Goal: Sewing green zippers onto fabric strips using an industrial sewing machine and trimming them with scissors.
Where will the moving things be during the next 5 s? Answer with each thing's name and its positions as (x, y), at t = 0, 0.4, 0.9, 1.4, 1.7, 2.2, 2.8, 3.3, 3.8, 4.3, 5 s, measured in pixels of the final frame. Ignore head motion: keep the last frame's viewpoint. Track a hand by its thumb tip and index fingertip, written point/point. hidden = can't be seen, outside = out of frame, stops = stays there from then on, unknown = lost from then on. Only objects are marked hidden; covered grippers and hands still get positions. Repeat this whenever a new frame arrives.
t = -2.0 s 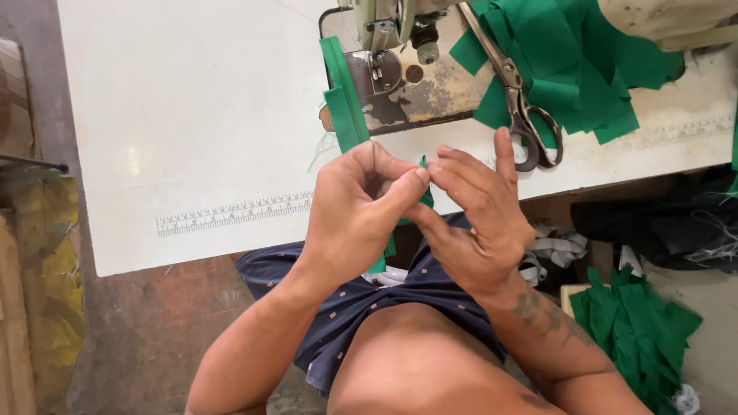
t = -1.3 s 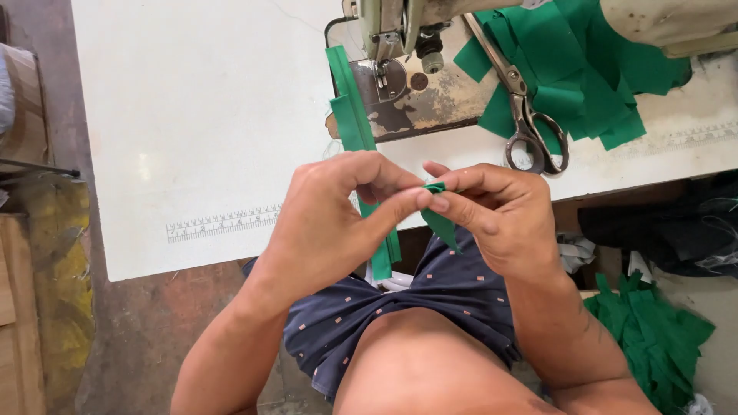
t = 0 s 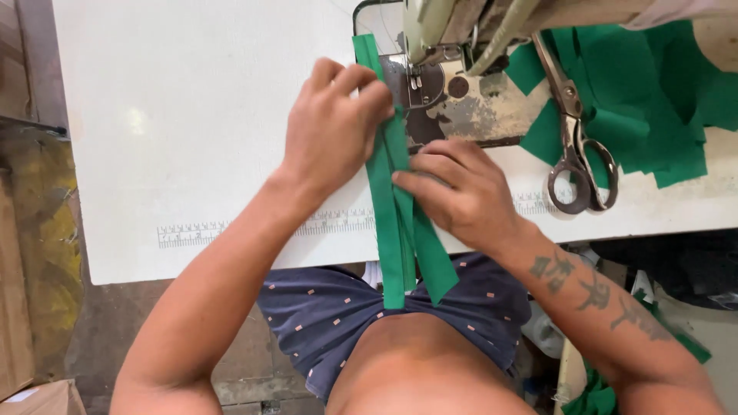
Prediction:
green zipper with attached fabric edging: (386, 173) (400, 185) (394, 183) (392, 182) (392, 182) (393, 183) (390, 179) stops
green fabric strip: (413, 207) (423, 208) (418, 210) (416, 214) (418, 216) (416, 185) (411, 185) (412, 184) (413, 187) (421, 192) (420, 187)
left hand: (389, 107)/(385, 108) (407, 129)/(399, 132) (404, 126)/(396, 127) (401, 128)/(396, 124) (403, 128)/(384, 134) (405, 171)/(392, 132) (398, 181)/(390, 148) (400, 181)/(391, 142) (400, 180)/(383, 163) (394, 176)/(388, 157) (398, 183)/(390, 145)
right hand: (409, 182)/(397, 179) (424, 213)/(409, 205) (425, 215)/(411, 200) (423, 216)/(409, 199) (427, 214)/(410, 200) (402, 196)/(401, 146) (401, 196)/(399, 149) (401, 197)/(399, 144) (403, 204)/(399, 144) (408, 129)/(407, 125) (405, 133)/(410, 136)

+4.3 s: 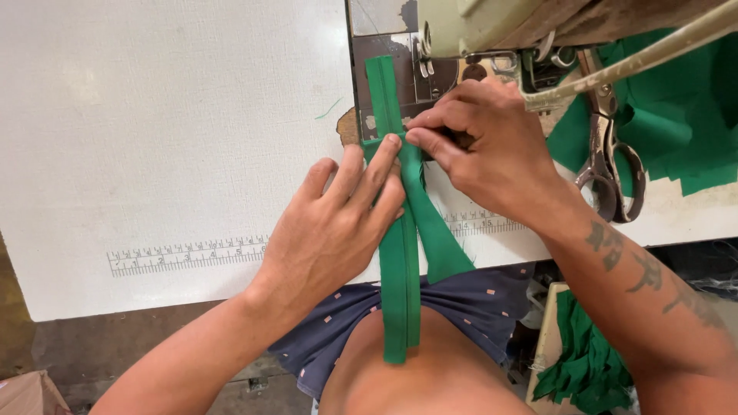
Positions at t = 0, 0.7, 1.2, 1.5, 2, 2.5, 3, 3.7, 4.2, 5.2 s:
green zipper with attached fabric edging: (397, 210) (396, 205) (393, 206) (396, 207) (399, 206) (417, 172) (415, 171) (413, 162) (414, 157) (411, 147)
green fabric strip: (427, 212) (425, 205) (423, 207) (425, 208) (429, 207) (448, 187) (447, 185) (447, 179) stops
left hand: (396, 195)/(388, 170) (400, 203)/(392, 158) (398, 199)/(396, 158) (399, 203)/(394, 163) (408, 228)/(404, 151) (424, 192)/(421, 107) (420, 190)/(417, 107) (420, 180)/(417, 94) (420, 177)/(418, 89) (419, 166)/(417, 84)
right hand: (411, 133)/(409, 127) (407, 136)/(413, 140) (404, 136)/(410, 137) (406, 138)/(413, 131) (408, 196)/(409, 129) (427, 161)/(429, 102) (425, 166)/(431, 101) (433, 164)/(415, 130) (424, 156)/(432, 83) (428, 150)/(445, 84)

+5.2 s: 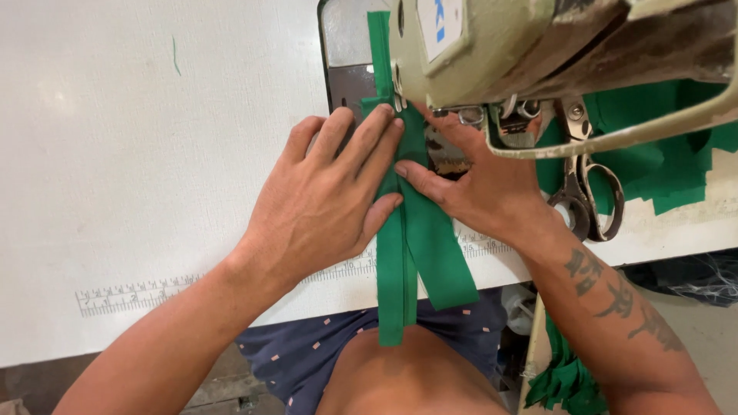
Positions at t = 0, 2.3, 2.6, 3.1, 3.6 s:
green zipper with attached fabric edging: (392, 180) (397, 194) stops
green fabric strip: (426, 207) (434, 218) (438, 222) stops
left hand: (400, 201)/(394, 124) (405, 206)/(400, 140) (405, 210)/(405, 144) stops
right hand: (409, 182)/(425, 115) (458, 101)/(458, 43) (468, 97)/(510, 26) (725, 144)/outside outside

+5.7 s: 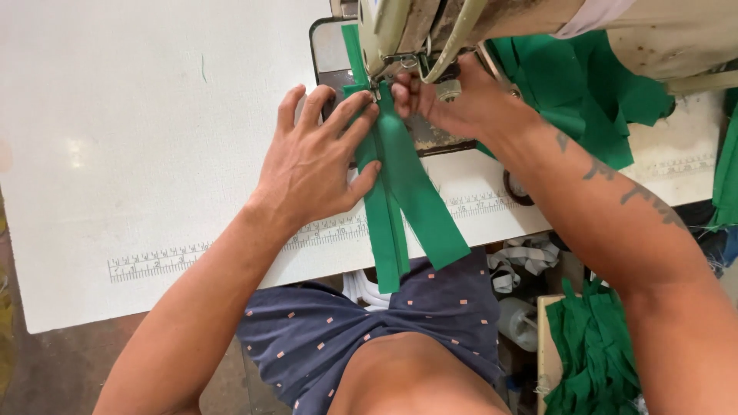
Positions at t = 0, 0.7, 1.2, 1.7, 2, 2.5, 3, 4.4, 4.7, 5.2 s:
green zipper with attached fabric edging: (374, 153) (377, 158) (377, 156) (377, 157) (382, 153) (381, 156) (381, 158) (379, 158) (377, 149) (370, 128)
green fabric strip: (413, 179) (410, 184) (405, 189) (406, 194) (409, 187) (406, 187) (403, 187) (399, 181) (395, 169) (388, 142)
left hand: (381, 168)/(374, 108) (393, 219)/(383, 176) (390, 225)/(379, 178) (388, 213)/(382, 169) (396, 222)/(386, 170) (401, 220)/(393, 176) (403, 223)/(393, 181) (398, 253)/(386, 201) (398, 244)/(379, 195) (390, 212)/(368, 171)
right hand: (448, 64)/(413, 68) (436, 222)/(448, 220) (427, 279)/(410, 268) (439, 274)/(419, 271) (420, 280)/(433, 259) (411, 281)/(419, 262) (407, 284)/(426, 257) (394, 235)/(389, 191) (394, 225)/(386, 180) (389, 196)/(380, 152)

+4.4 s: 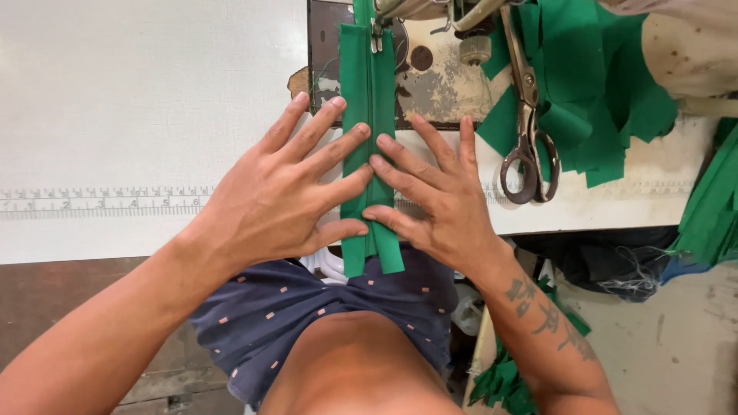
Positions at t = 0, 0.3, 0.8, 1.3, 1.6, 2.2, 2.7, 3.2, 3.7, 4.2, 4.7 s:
green zipper with attached fabric edging: (366, 119) (365, 107) (361, 79) stops
green fabric strip: (385, 150) (383, 135) (379, 101) (390, 99) (399, 109) (391, 108) (387, 103) stops
left hand: (370, 233)/(366, 171) (372, 223)/(358, 163) (368, 184)/(350, 132) (366, 196)/(363, 155) (354, 178)/(356, 150) (372, 181)/(379, 140) (378, 185)/(383, 144) (373, 187)/(386, 146) (369, 186)/(385, 141) (375, 178)/(382, 149) (378, 181)/(373, 156)
right hand: (367, 210)/(370, 160) (369, 200)/(369, 146) (369, 166)/(368, 111) (401, 190)/(400, 154) (375, 230)/(418, 202) (383, 215)/(399, 232) (386, 210)/(396, 228) (382, 220)/(401, 221) (382, 207)/(397, 205) (379, 209)/(390, 218) (374, 209)/(392, 224)

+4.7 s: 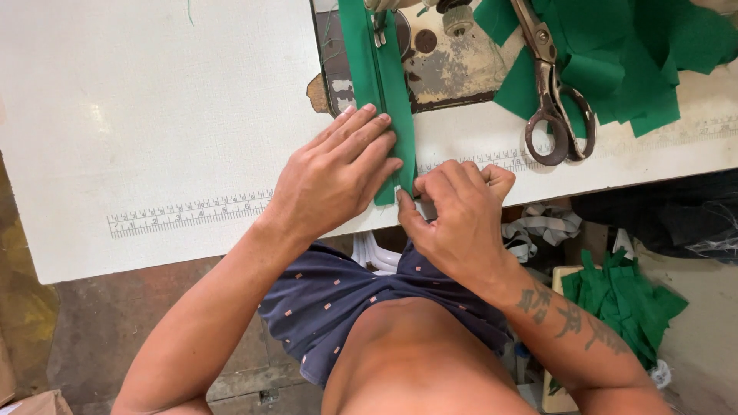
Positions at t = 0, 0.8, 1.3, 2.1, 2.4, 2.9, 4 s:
green zipper with attached fabric edging: (370, 66) (371, 65) (369, 68) (360, 29) (358, 24) (361, 22) outside
green fabric strip: (395, 86) (396, 86) (392, 86) (385, 42) (383, 40) (385, 40) (371, 2)
left hand: (399, 161)/(392, 139) (399, 172)/(400, 140) (388, 167)/(392, 138) (378, 133)/(380, 100) (372, 131)/(383, 103) (375, 149)/(381, 121) (362, 94)/(362, 79)
right hand: (402, 189)/(420, 201) (419, 139)/(424, 121) (399, 171)/(389, 129) (396, 124)/(383, 89) (396, 134)/(382, 95) (395, 150)/(383, 121) (399, 105)/(382, 74)

